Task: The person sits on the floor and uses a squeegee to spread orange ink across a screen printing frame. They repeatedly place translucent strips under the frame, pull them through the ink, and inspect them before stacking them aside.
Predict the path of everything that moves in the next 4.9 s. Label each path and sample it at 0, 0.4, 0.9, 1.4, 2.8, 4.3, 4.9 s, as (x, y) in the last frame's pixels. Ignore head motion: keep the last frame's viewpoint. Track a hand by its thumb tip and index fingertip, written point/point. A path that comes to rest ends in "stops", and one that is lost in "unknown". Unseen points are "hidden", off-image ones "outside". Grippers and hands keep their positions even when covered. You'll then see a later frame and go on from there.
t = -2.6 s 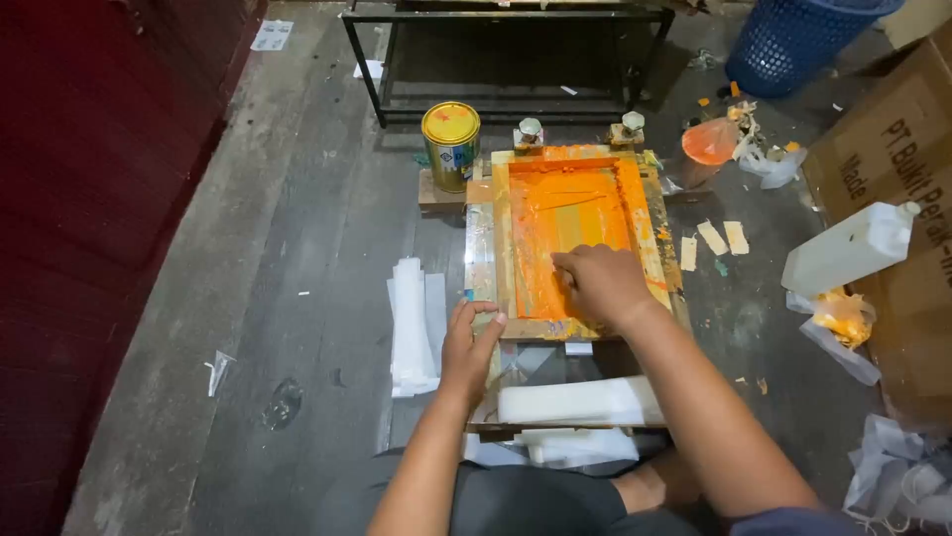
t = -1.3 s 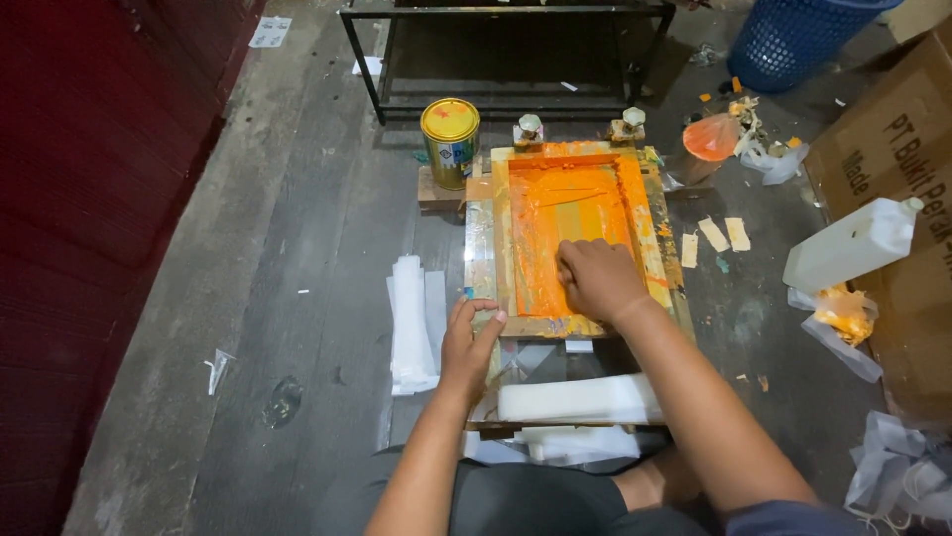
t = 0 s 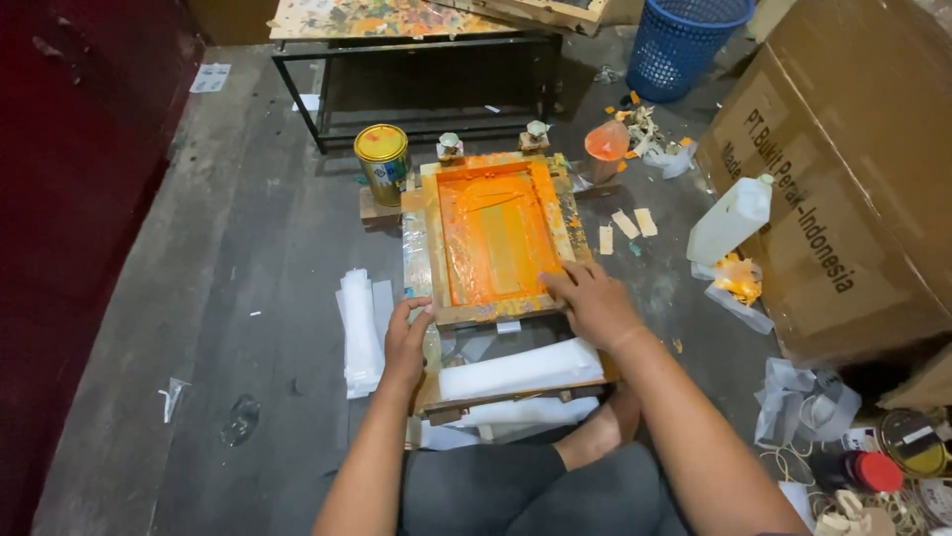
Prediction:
wooden screen printing frame with orange ink: (498, 235) (498, 235) (498, 235) (498, 235) (499, 217) (498, 210) (497, 200)
ink-stained wooden squeegee: hidden hidden hidden hidden (585, 242) (585, 232) (589, 215)
translucent plastic strip: (509, 326) (509, 326) (509, 326) (509, 326) (509, 326) (499, 301) (515, 287)
left hand: (428, 303)/(430, 300) (430, 302)/(430, 299) (432, 302)/(431, 299) (433, 305)/(425, 300) (497, 348)/(503, 331) (490, 345)/(494, 339) (490, 328)/(495, 321)
right hand: (565, 308)/(543, 281) (556, 316)/(542, 284) (555, 316)/(538, 285) (557, 311)/(541, 287) (562, 276)/(555, 252) (562, 266)/(552, 244) (562, 248)/(555, 229)

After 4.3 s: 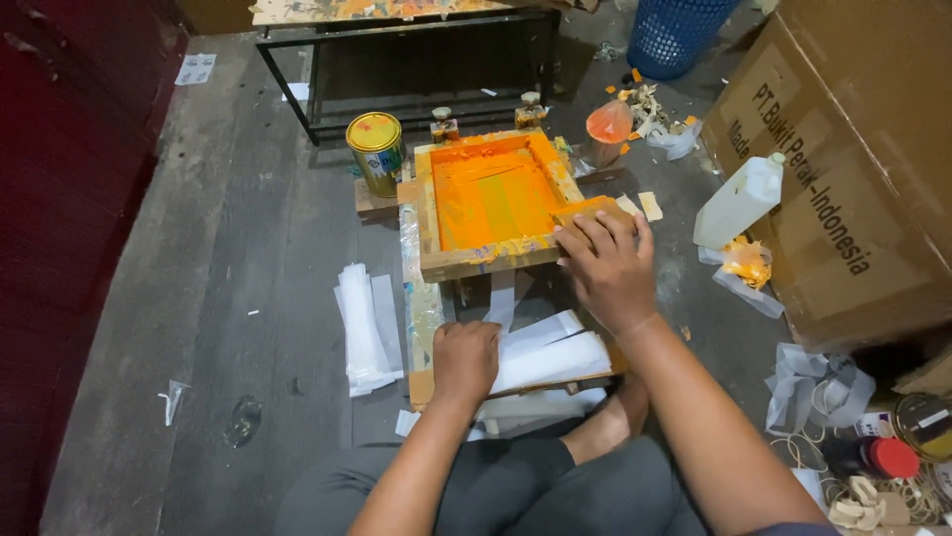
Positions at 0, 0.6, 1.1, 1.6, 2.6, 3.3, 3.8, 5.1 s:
wooden screen printing frame with orange ink: (498, 201) (496, 191) (498, 206) (500, 224) stops
ink-stained wooden squeegee: (591, 222) (593, 204) (590, 229) (587, 261) (585, 277) stops
translucent plastic strip: (501, 295) (520, 282) (508, 325) (522, 306) (485, 282) (501, 281) (514, 285) (513, 288)
left hand: (493, 340)/(497, 333) (493, 324)/(498, 316) (449, 316)/(468, 312) (449, 315)/(454, 309) (455, 318)/(457, 315) (487, 327)/(483, 326) stops
right hand: (567, 258)/(555, 236) (566, 239)/(559, 219) (565, 270)/(559, 247) (563, 303)/(547, 271) (495, 341)/(489, 325) (493, 320)/(505, 316) (515, 290)/(520, 289) (533, 274)/(536, 273)

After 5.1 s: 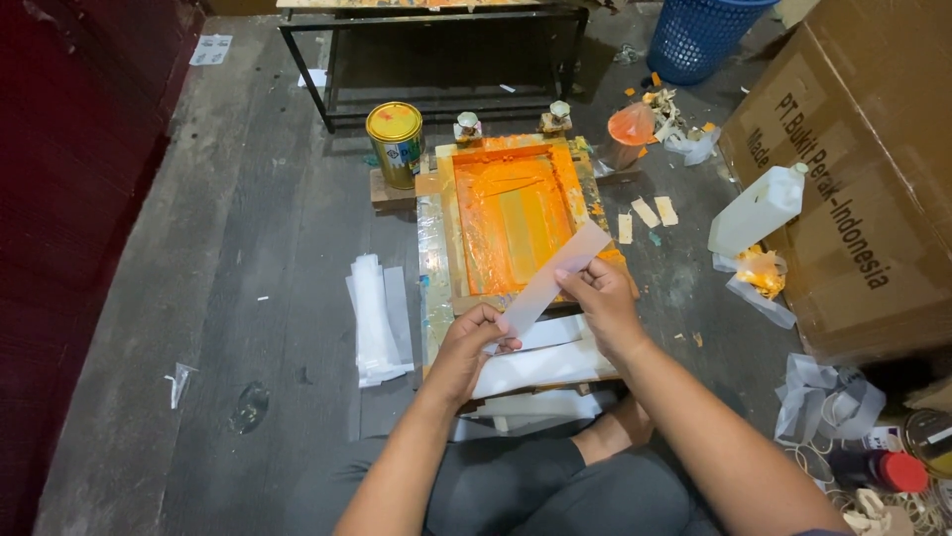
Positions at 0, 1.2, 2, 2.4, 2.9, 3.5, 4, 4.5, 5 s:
translucent plastic strip: (549, 283) (511, 283) (427, 294) (375, 276) (367, 292) (368, 306) (361, 299) hidden hidden
left hand: (508, 325)/(506, 324) (456, 312)/(449, 306) (359, 330)/(356, 320) (346, 329)/(350, 320) (365, 330)/(366, 327) (374, 342)/(377, 339) (365, 328)/(363, 316) (434, 322)/(432, 290) (540, 395)/(538, 343)
right hand: (557, 271)/(559, 270) (578, 259)/(581, 256) (493, 282)/(492, 269) (405, 242)/(403, 229) (383, 250)/(375, 248) (380, 284)/(381, 279) (372, 304)/(363, 274) (535, 328)/(526, 311) (565, 367)/(552, 344)

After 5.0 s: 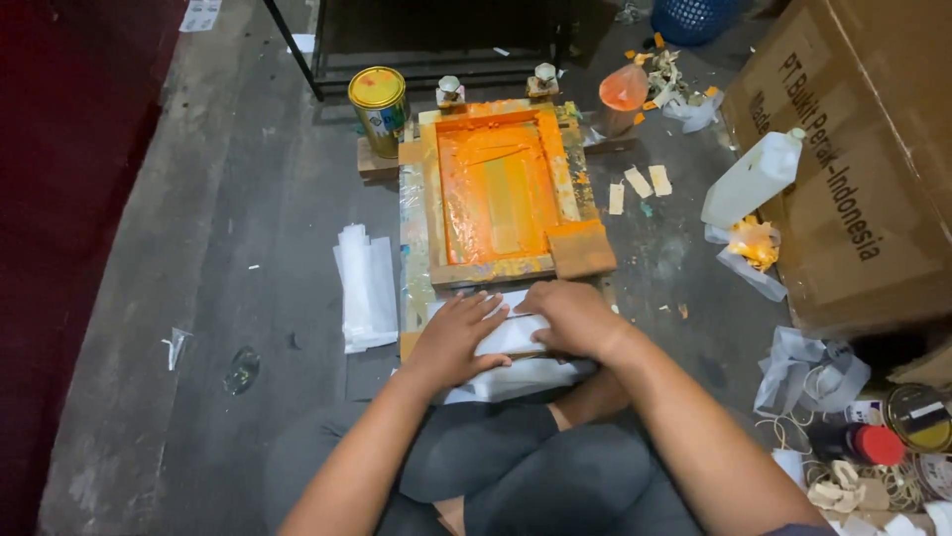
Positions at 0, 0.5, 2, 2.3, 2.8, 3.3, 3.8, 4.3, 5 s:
left hand: (509, 363)/(508, 313) (508, 349)/(508, 326) (471, 317)/(480, 301) (468, 317)/(482, 301) (471, 311)/(484, 298) (471, 307)/(484, 295) (460, 301)/(472, 297) (450, 299)/(467, 297) (462, 296)/(465, 285)
right hand: (535, 337)/(524, 314) (534, 342)/(520, 316) (539, 324)/(528, 303) (539, 324)/(528, 303) (539, 323)/(528, 301) (539, 323)/(527, 299) (539, 321)/(527, 298) (527, 291)/(539, 279) (536, 275)/(531, 269)

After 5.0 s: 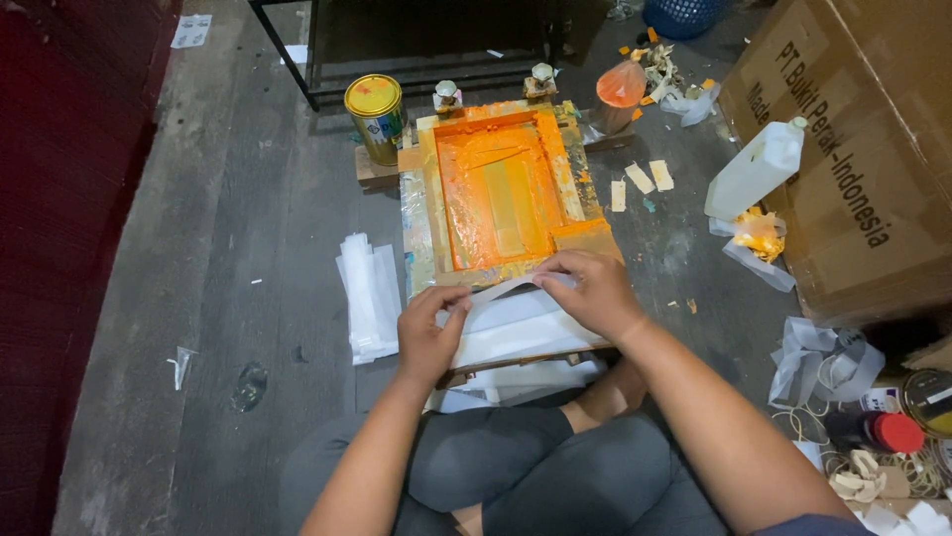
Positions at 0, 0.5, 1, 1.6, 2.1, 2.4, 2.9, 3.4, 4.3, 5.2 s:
left hand: (466, 304)/(469, 292) (450, 290)/(440, 275) (445, 286)/(433, 277) (449, 286)/(441, 276) (454, 291)/(447, 278) (453, 290)/(447, 279) (453, 291)/(449, 278) (452, 290)/(448, 278) (463, 298)/(459, 283) (454, 297)/(453, 287)
right hand: (541, 279)/(536, 273) (538, 278)/(535, 265) (552, 263)/(552, 250) (554, 260)/(550, 248) (552, 262)/(547, 251) (550, 263)/(546, 252) (550, 263)/(545, 251) (549, 265)/(546, 253) (562, 249)/(561, 248) (558, 249)/(560, 246)

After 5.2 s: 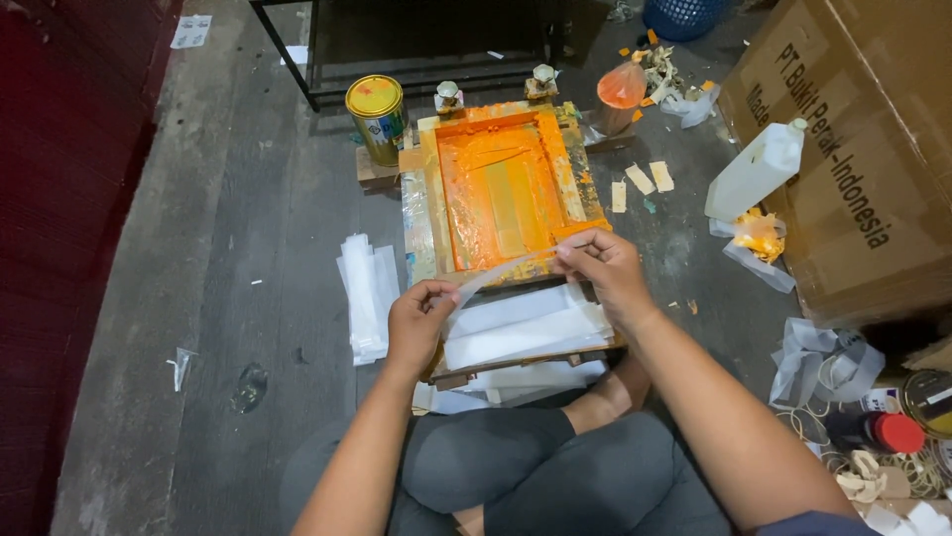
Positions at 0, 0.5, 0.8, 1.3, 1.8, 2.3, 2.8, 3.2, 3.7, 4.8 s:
ink-stained wooden squeegee: (586, 232) (586, 232) (586, 232) (586, 232) (586, 232) (586, 232) (586, 232) (586, 232) (586, 232) (549, 227)
translucent plastic strip: (510, 268) (513, 264) (510, 273) (493, 302) (475, 306) (504, 272) (528, 288) (522, 296) (499, 311) (497, 347)
left hand: (455, 298)/(454, 288) (452, 291)/(453, 288) (445, 294)/(446, 287) (444, 293)/(415, 254) (442, 287)/(436, 279) (498, 321)/(490, 301) (499, 346)/(501, 327) (483, 349)/(489, 329) (477, 348)/(482, 328) (464, 386)/(478, 359)
right hand: (559, 249)/(561, 247) (562, 253)/(567, 252) (561, 263)/(565, 243) (549, 321)/(533, 301) (519, 350)/(509, 341) (510, 320)/(511, 312) (543, 274)/(549, 267) (557, 259)/(561, 253) (547, 296)/(538, 252) (566, 243)/(552, 220)

